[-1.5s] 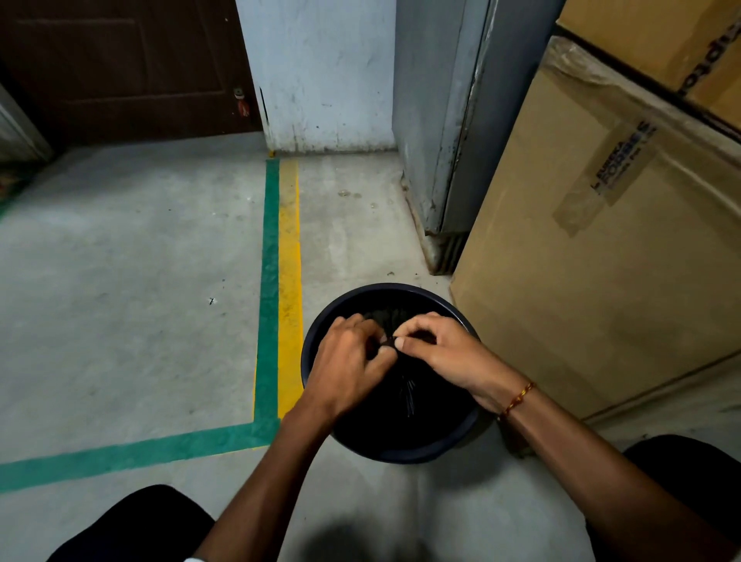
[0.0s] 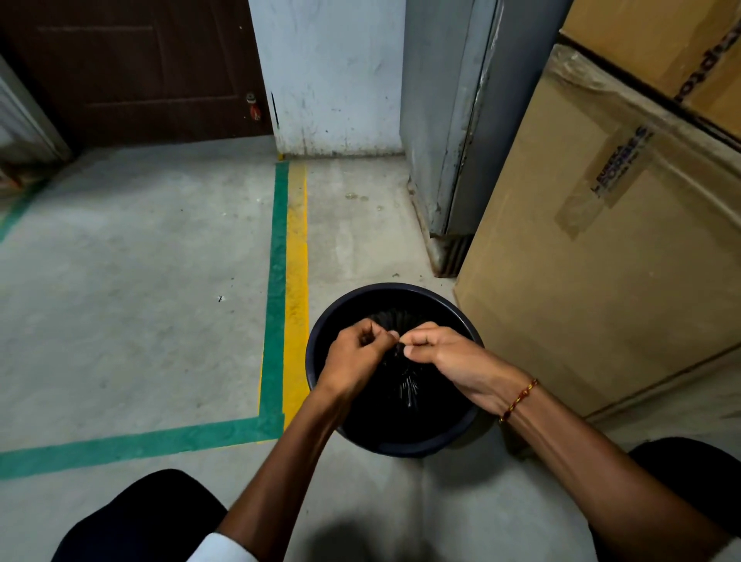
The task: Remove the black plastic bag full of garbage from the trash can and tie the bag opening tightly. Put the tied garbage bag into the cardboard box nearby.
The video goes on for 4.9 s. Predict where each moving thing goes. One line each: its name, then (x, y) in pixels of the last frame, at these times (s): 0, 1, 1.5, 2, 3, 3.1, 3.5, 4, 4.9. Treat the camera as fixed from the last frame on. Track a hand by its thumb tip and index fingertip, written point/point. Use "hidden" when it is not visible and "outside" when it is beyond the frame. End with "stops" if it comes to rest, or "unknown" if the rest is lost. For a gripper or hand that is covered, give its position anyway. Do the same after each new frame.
full black garbage bag: (401, 373) (398, 360) (395, 346) (388, 273) hidden hidden hidden hidden hidden
left hand: (394, 332)/(386, 346) (371, 340)/(359, 341) (357, 327)/(348, 309) (278, 270)/(308, 289) outside unknown
right hand: (400, 352)/(389, 351) (425, 341)/(433, 316) (431, 304)/(428, 300) (470, 215)/(455, 209) outside unknown

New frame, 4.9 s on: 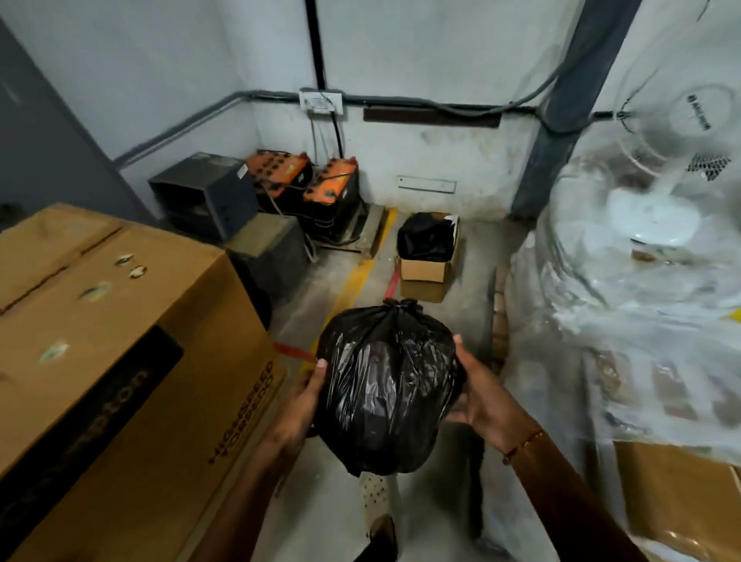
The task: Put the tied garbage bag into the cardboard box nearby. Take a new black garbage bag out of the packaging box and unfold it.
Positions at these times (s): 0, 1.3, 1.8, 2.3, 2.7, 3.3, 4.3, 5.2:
full black garbage bag: (387, 386) (435, 171) (430, 205) (429, 211) (424, 184) hidden hidden hidden
left hand: (322, 358)/(331, 360) (414, 178)/(416, 177) (418, 217)/(413, 208) (416, 218)/(414, 215) (396, 177)/(393, 175) (316, 129)/(305, 130) outside outside
right hand: (454, 339)/(431, 344) (460, 169)/(455, 170) (444, 205)/(446, 201) (445, 215)/(444, 214) (422, 179)/(421, 179) (330, 121)/(320, 119) (35, 370)/(7, 388) outside

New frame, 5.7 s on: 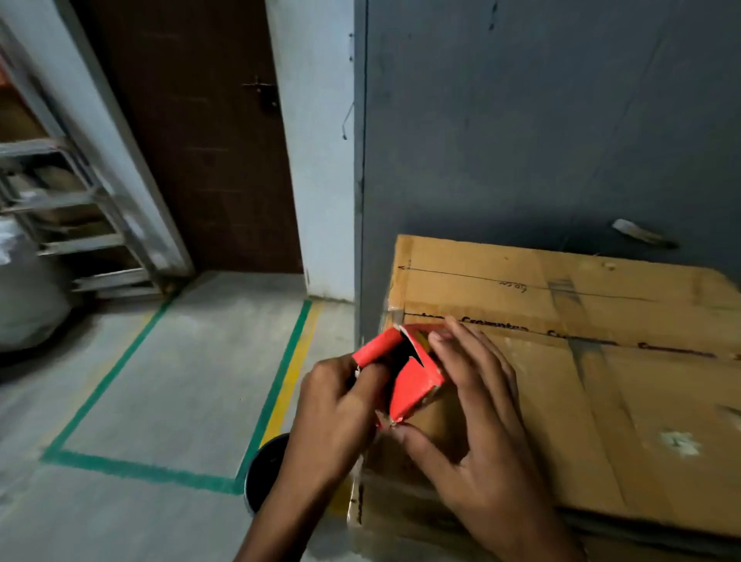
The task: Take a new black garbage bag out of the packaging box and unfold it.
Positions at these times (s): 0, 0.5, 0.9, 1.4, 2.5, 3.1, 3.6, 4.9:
red garbage bag packaging box: (408, 369) (450, 430) (498, 464) (500, 475) (491, 401) (511, 385) (526, 403) (526, 403)
new black garbage bag: hidden hidden hidden hidden (338, 403) (342, 349) (322, 406) (342, 394)
left hand: (392, 357)/(405, 383) (404, 424)/(415, 467) (383, 460)/(372, 453) (430, 548)/(455, 465) (320, 388)/(331, 391) (321, 359)/(339, 365) (309, 416)/(326, 416) (258, 387)/(275, 337)
right hand: (396, 425)/(435, 326) (463, 471)/(504, 366) (521, 506)/(541, 416) (530, 505)/(548, 417) (514, 454)/(543, 381) (502, 415)/(558, 349) (347, 366)/(338, 371) (332, 349)/(317, 382)

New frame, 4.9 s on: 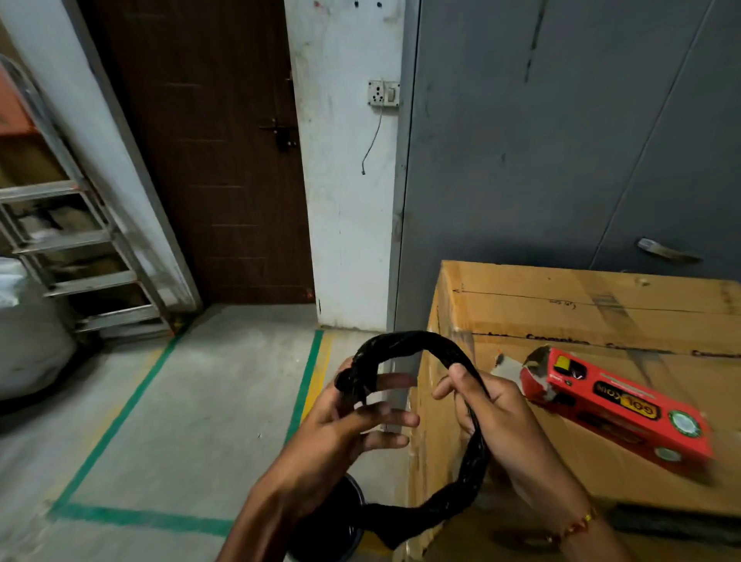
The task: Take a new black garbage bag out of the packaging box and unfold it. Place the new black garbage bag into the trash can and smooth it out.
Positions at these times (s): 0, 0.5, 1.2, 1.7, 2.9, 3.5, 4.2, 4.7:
new black garbage bag: (472, 406) (394, 403) (366, 384) (355, 399) (225, 458) (26, 561) (172, 426) (270, 472)
left hand: (394, 404)/(394, 357) (341, 368)/(355, 362) (301, 362)/(322, 356) (261, 370)/(266, 369) (141, 472)/(132, 497) (100, 496)/(103, 505) (242, 429)/(249, 432) (251, 438)/(248, 450)
right hand: (455, 365)/(436, 397) (418, 387)/(424, 346) (440, 383)/(432, 382) (464, 389)/(457, 388) (258, 522)/(261, 511) (85, 554)/(126, 510) (235, 450)/(239, 412) (317, 481)/(315, 466)

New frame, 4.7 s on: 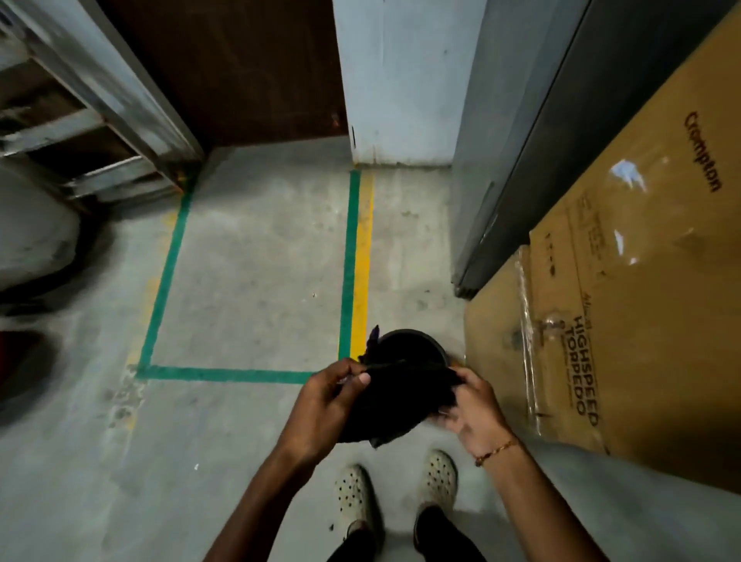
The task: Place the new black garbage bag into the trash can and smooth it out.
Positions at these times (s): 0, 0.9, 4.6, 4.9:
new black garbage bag: (394, 397) (382, 388) (402, 375) (412, 372)
left hand: (369, 372)/(368, 388) (356, 348)/(359, 350) (363, 377)/(366, 343) (370, 369)/(370, 343)
right hand: (446, 390)/(439, 372) (391, 396)/(386, 393) (434, 389)/(440, 359) (440, 378)/(443, 355)

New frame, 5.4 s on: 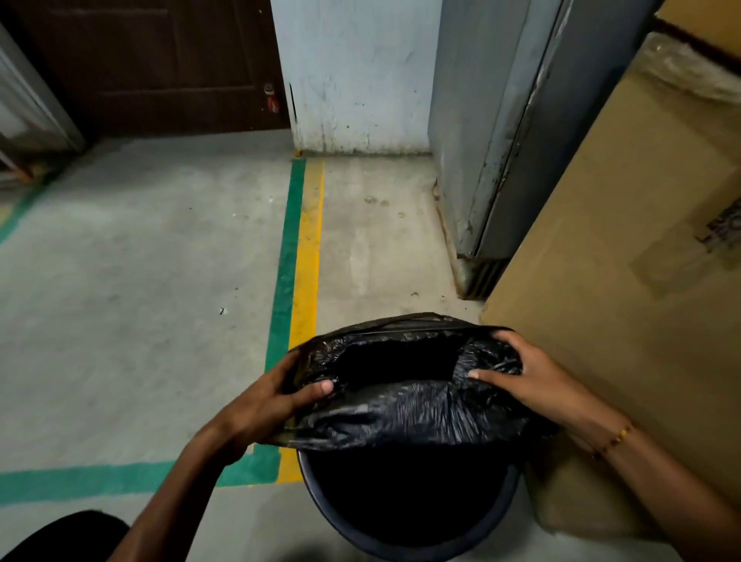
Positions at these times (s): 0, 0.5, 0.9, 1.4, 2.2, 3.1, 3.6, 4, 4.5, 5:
new black garbage bag: (408, 385) (413, 379) (419, 393) (409, 408) (425, 394) (421, 402) (421, 415) (412, 427) (410, 428) (409, 436)
left hand: (335, 385)/(329, 342) (326, 336)/(313, 351) (405, 364)/(396, 335) (407, 316)/(407, 307) (396, 316)/(393, 311) (370, 416)/(384, 323) (364, 480)/(413, 419) (368, 508)/(417, 442) (376, 505)/(427, 459) (417, 527)/(412, 500)
right hand: (461, 374)/(481, 332) (479, 370)/(478, 338) (479, 382)/(484, 331) (496, 402)/(488, 353) (489, 406)/(488, 357) (499, 436)/(496, 374) (498, 368)/(517, 403) (489, 365)/(460, 336) (482, 347)/(467, 379) (512, 423)/(508, 437)

